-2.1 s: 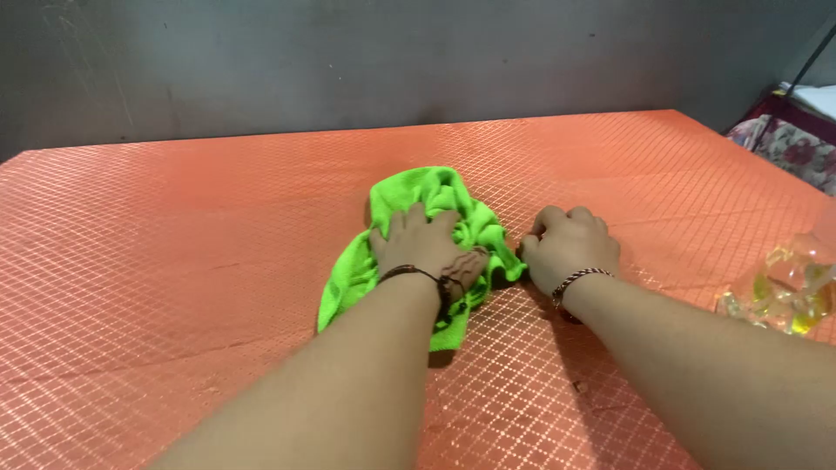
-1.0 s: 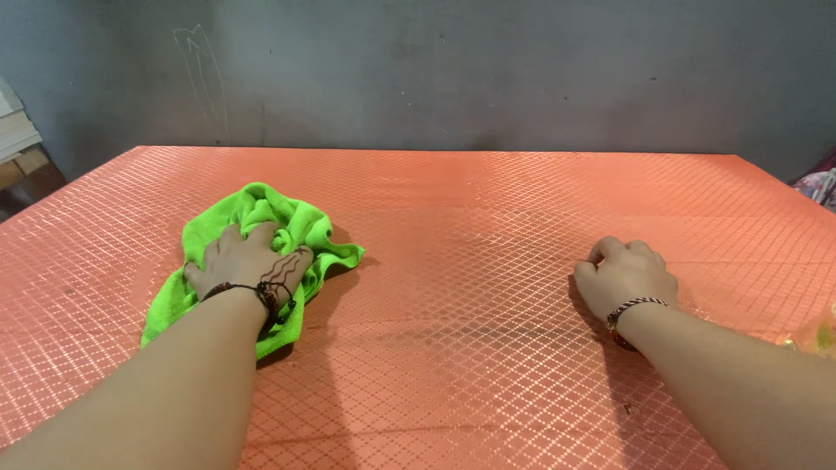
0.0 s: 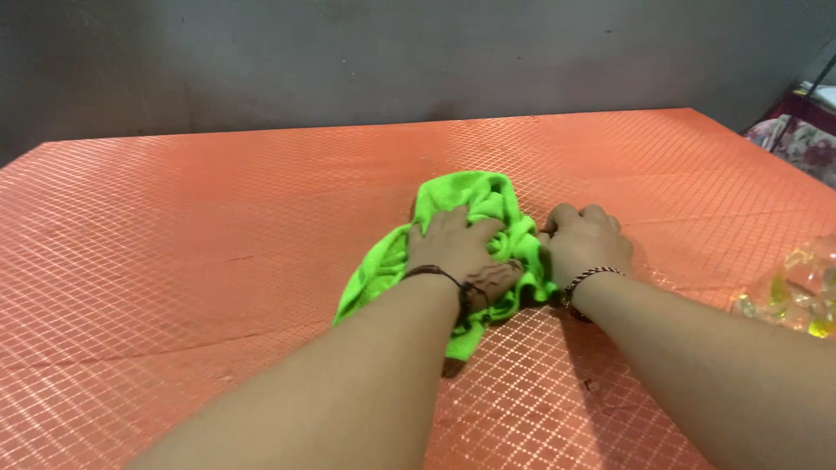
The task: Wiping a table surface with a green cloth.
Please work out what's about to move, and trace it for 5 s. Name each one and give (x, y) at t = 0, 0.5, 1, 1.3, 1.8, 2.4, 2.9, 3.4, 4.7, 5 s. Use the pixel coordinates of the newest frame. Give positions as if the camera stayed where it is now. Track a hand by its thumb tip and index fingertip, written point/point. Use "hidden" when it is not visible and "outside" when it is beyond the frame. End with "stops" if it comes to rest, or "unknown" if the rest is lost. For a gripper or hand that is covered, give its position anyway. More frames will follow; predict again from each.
green cloth: (455, 256) (385, 232) (245, 243) (175, 264) (237, 278) (429, 259) (360, 239) (209, 242) (448, 265) (418, 245)
left hand: (521, 271)/(498, 227) (442, 228)/(416, 199) (307, 233)/(276, 205) (248, 243)/(210, 217) (316, 253)/(263, 234) (493, 272)/(469, 225) (421, 238)/(394, 207) (269, 229)/(236, 203) (518, 280)/(492, 234) (479, 247)/(453, 214)

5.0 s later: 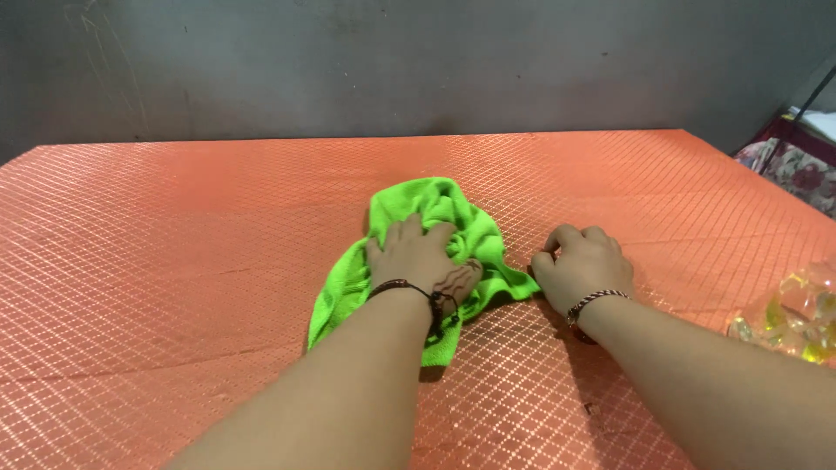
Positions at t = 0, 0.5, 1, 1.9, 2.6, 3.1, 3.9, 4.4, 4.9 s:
green cloth: (415, 264) (268, 251) (150, 279) (428, 293) (358, 258) (216, 260) (308, 300) (463, 289) (384, 248)
left hand: (477, 267)/(451, 233) (331, 241)/(299, 212) (224, 259)/(184, 236) (502, 307)/(474, 260) (420, 260)/(392, 227) (283, 254)/(252, 220) (387, 295)/(345, 254) (525, 309)/(506, 257) (439, 250)/(418, 218)

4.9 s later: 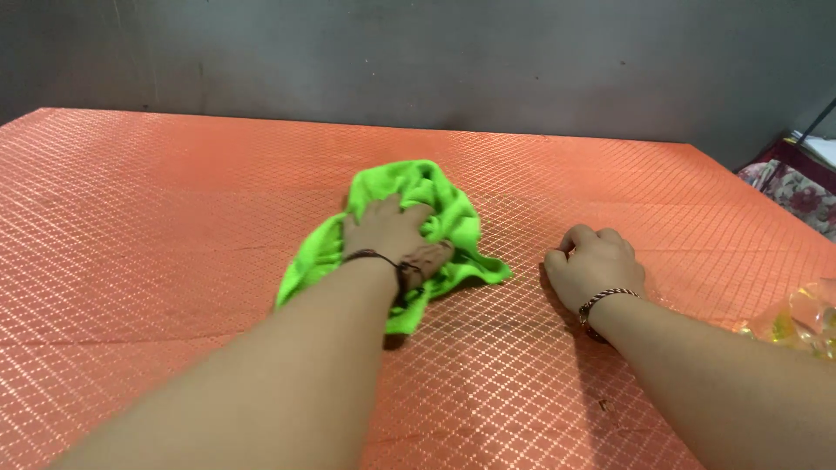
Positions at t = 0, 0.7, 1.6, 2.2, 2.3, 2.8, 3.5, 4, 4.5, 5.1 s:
green cloth: (395, 243) (155, 251) (445, 313) (453, 259) (445, 253) (338, 237) (258, 271) (477, 312) (447, 257) (314, 228)
left hand: (451, 249)/(431, 215) (225, 246)/(193, 206) (526, 341)/(488, 277) (523, 277)/(501, 234) (509, 268)/(486, 228) (396, 238)/(369, 203) (327, 258)/(285, 230) (545, 339)/(516, 278) (515, 275)/(489, 237) (382, 228)/(351, 195)

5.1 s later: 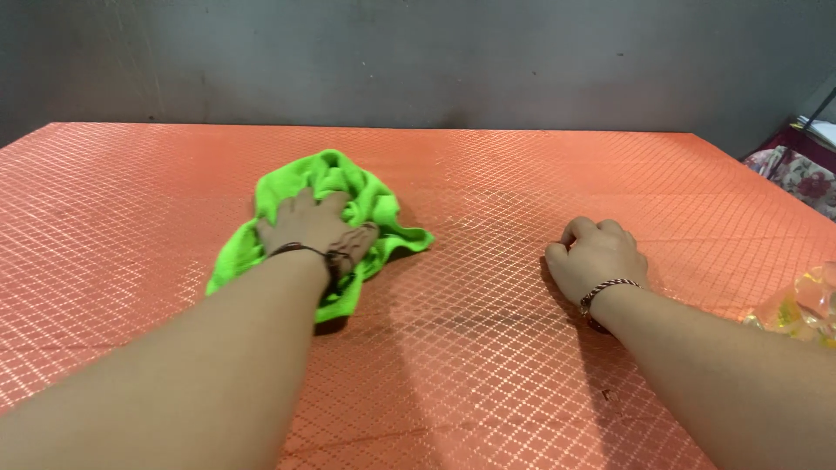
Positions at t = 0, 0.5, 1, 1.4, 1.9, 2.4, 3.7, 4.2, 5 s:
green cloth: (313, 232) (234, 253) (333, 277) (430, 278) (423, 276) (434, 275) (563, 233) (527, 270) (451, 253)
left hand: (377, 231)/(347, 199) (300, 248)/(269, 212) (411, 277)/(369, 238) (433, 214)/(405, 178) (257, 268)/(205, 234) (246, 258)/(191, 221) (233, 258)/(186, 238) (245, 269)/(194, 252) (244, 275)/(204, 252)
right hand: (559, 249)/(568, 247) (557, 250)/(568, 246) (557, 250)/(567, 244) (557, 255)/(566, 251) (543, 227)/(554, 227) (265, 300)/(316, 244) (506, 225)/(519, 196) (437, 252)/(460, 227) (378, 261)/(394, 221)

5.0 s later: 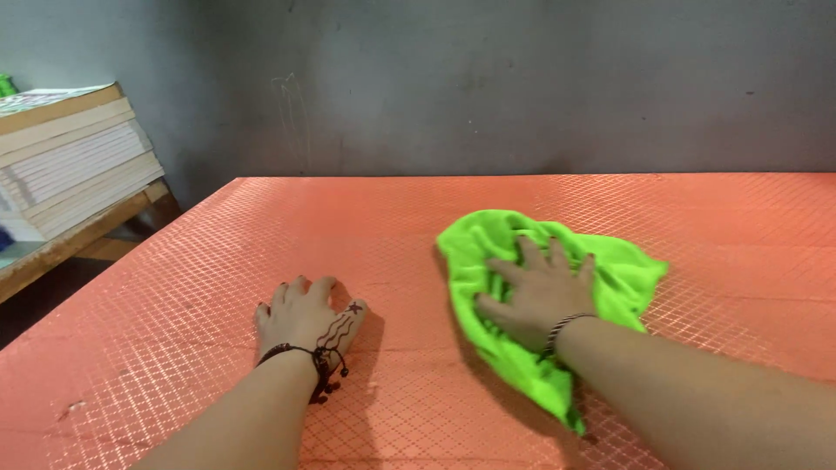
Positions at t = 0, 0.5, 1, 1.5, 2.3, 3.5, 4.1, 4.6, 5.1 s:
green cloth: (543, 295) (637, 285) (603, 321) (463, 332) (620, 279) (544, 328) (494, 298) (645, 274) (677, 291)
right hand: (474, 299)/(489, 262) (575, 285)/(597, 255) (516, 315)/(548, 283) (384, 354)/(388, 298) (559, 275)/(582, 243) (462, 321)/(494, 283) (415, 297)/(435, 262) (566, 263)/(592, 238) (598, 281)/(624, 259)

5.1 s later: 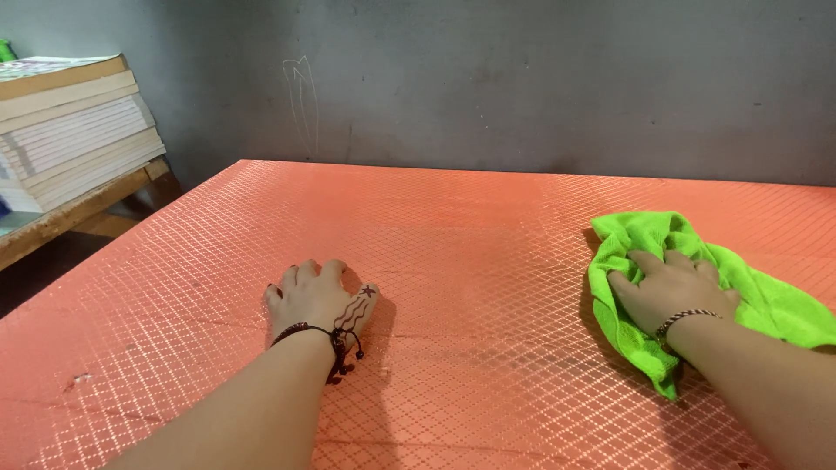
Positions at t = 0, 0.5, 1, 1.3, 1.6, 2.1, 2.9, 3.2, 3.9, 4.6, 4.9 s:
green cloth: (684, 290) (655, 306) (488, 313) (504, 282) (597, 263) (680, 279) (499, 300) (483, 289) (672, 270) (625, 301) (491, 310)
right hand: (610, 275)/(636, 255) (578, 292)/(601, 267) (405, 307)/(425, 270) (434, 278)/(449, 248) (527, 251)/(551, 227) (611, 261)/(636, 240) (425, 291)/(446, 262) (409, 283)/(425, 256) (602, 254)/(626, 234) (545, 283)/(564, 260) (414, 299)/(434, 272)

